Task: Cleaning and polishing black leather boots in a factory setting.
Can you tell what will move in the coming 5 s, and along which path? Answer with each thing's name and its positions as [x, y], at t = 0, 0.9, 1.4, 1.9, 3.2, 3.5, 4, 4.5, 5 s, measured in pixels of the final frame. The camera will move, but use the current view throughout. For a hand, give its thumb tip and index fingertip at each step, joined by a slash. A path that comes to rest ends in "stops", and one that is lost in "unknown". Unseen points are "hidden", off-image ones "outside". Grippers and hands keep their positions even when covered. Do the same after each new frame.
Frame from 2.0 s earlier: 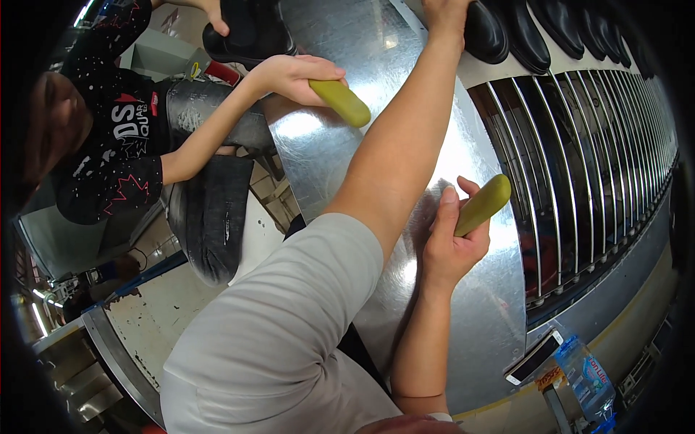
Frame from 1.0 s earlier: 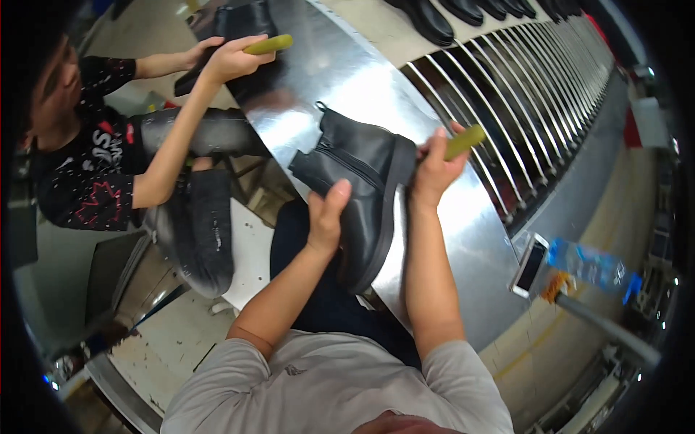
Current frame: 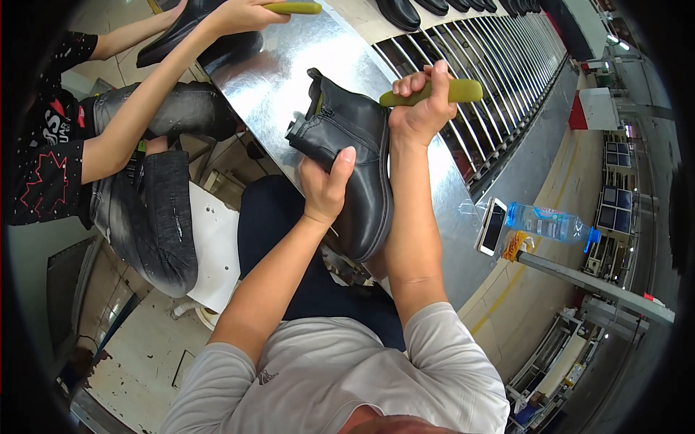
black leather ankle boot: [353, 157] [350, 163] [357, 157] [289, 221] [301, 254] [296, 241] [275, 222] [288, 226] [345, 249]
olive-green stick tool: [434, 93] [439, 148] [412, 268] [433, 239] [362, 159] [401, 176] [411, 185] [415, 188] [451, 234]
left hand: [349, 152]/[348, 147] [338, 144]/[340, 137] [341, 141]/[341, 134] [281, 252]/[269, 209] [296, 275]/[290, 239] [294, 267]/[281, 224] [267, 246]/[254, 207] [283, 250]/[269, 218] [326, 269]/[341, 234]
right hand: [446, 64]/[431, 71] [436, 122]/[418, 132] [392, 259]/[383, 258] [431, 227]/[411, 204] [340, 153]/[330, 168] [388, 155]/[369, 158] [422, 164]/[376, 177] [416, 171]/[380, 185] [457, 215]/[445, 200]

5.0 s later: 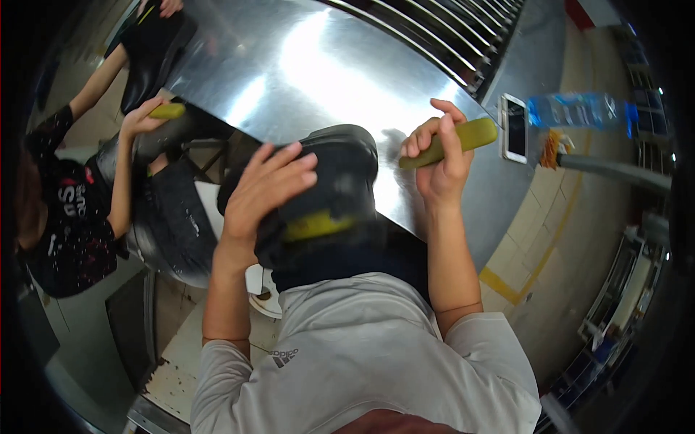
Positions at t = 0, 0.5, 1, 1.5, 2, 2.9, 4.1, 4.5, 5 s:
black leather ankle boot: [320, 190] [332, 183] [332, 181] [330, 192] [328, 176] [338, 168] [328, 104] [312, 107] [311, 115]
olive-green stick tool: [451, 142] [453, 161] [447, 164] [429, 129] [319, 65] [359, 21] [445, 114] [436, 143] [431, 145]
left hand: [308, 217]/[307, 175] [319, 217]/[323, 187] [321, 211]/[321, 183] [329, 226]/[337, 211] [341, 219]/[361, 216] [351, 197]/[370, 169] [374, 183]/[408, 140] [375, 153]/[396, 98] [383, 156]/[391, 106]
right hand: [447, 117]/[430, 106] [452, 140]/[432, 151] [451, 137]/[433, 147] [403, 110]/[393, 117] [281, 61]/[293, 71] [305, 28]/[319, 29] [431, 90]/[422, 79] [451, 117]/[443, 113] [453, 120]/[441, 117]

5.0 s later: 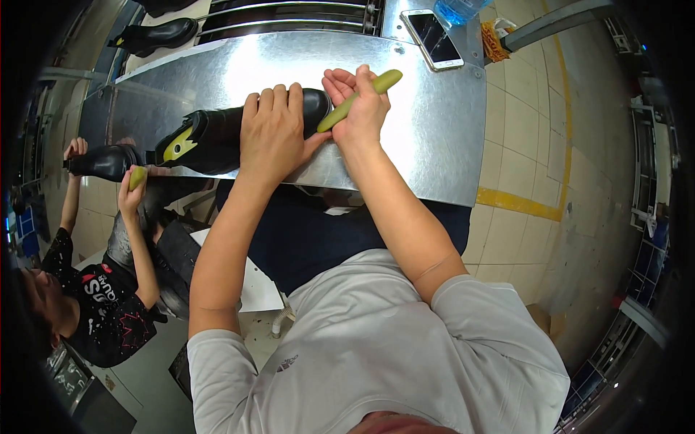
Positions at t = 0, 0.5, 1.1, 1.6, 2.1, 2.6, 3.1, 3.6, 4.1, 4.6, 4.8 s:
black leather ankle boot: [233, 135] [229, 139] [229, 127] [222, 131] [245, 116] [245, 125] [264, 165] outside outside hidden hidden
olive-green stick tool: [359, 100] [350, 101] [333, 81] [298, 61] [340, 43] [333, 53] [335, 41] [333, 37] [345, 36] [338, 50] [326, 60]
left hand: [317, 134]/[295, 88] [320, 140]/[292, 103] [324, 138]/[294, 104] [315, 127]/[298, 120] [331, 110]/[315, 111] [226, 139]/[177, 118] [261, 185]/[228, 174] outside outside outside outside
right hand: [364, 66]/[357, 70] [336, 74]/[333, 72] [313, 60]/[310, 63] [281, 51]/[279, 55] [315, 34]/[317, 32] [310, 40]/[310, 36] [310, 34]/[314, 26] [313, 28]/[313, 23] [322, 27]/[322, 20] [312, 37]/[305, 45] [329, 32]/[313, 47]

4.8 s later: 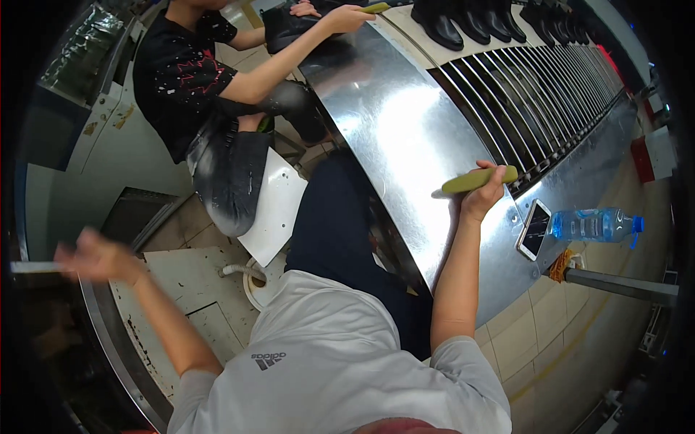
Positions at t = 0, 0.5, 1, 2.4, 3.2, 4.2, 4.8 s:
left hand: [87, 224]/[65, 239] [447, 169]/[457, 144] [453, 168]/[460, 165] [452, 183]/[461, 165] [450, 174]/[458, 162] [454, 176]/[470, 150] [454, 180]/[461, 158]
right hand: [499, 168]/[481, 163] [464, 165]/[464, 165] [444, 171]/[474, 148] [476, 175]/[474, 169] [463, 176]/[470, 168] [470, 182]/[474, 165] [453, 182]/[461, 166]

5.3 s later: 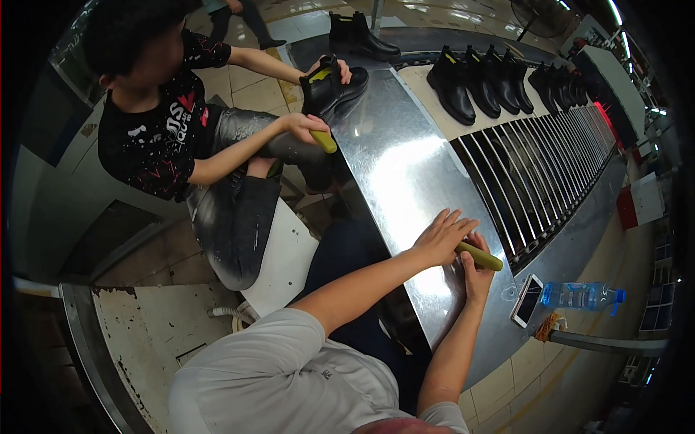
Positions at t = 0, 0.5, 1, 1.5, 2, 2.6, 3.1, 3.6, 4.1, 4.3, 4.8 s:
left hand: [456, 253]/[476, 222] [464, 252]/[483, 221] [464, 259]/[480, 241] [459, 252]/[476, 234] [461, 245]/[471, 231] [457, 244]/[469, 232] [457, 245]/[470, 232] [461, 241]/[473, 230] stops
right hand: [465, 253]/[470, 240] [462, 255]/[469, 242] [479, 257]/[484, 249] [454, 259]/[467, 243] [461, 253]/[472, 238] [460, 251]/[471, 236] [461, 250]/[472, 236] stops

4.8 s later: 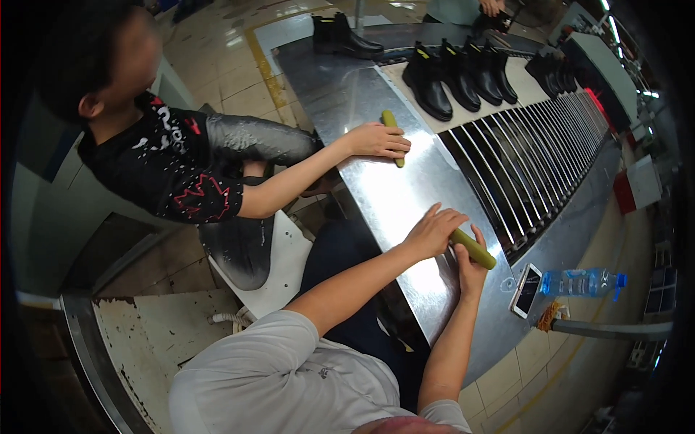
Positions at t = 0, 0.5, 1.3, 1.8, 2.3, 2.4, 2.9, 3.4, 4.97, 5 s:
olive-green stick tool: [471, 247] [475, 250] [477, 254] [483, 247] [487, 239] [479, 237] [456, 247] [458, 242] [487, 217] [486, 212]
left hand: [450, 234]/[467, 220] [450, 241]/[465, 228] [454, 241]/[468, 228] [456, 251]/[464, 235] [457, 245]/[460, 236] [451, 246]/[455, 236] [437, 239]/[451, 228] [434, 231]/[447, 223] [450, 236]/[456, 207] [449, 235]/[456, 207]
right hand: [457, 246]/[469, 230] [460, 249]/[467, 239] [466, 247]/[472, 234] [483, 242]/[475, 240] [472, 245]/[477, 238] [465, 243]/[471, 238] [448, 246]/[467, 221] [444, 241]/[460, 219] [484, 210]/[484, 207] [483, 204]/[484, 201]

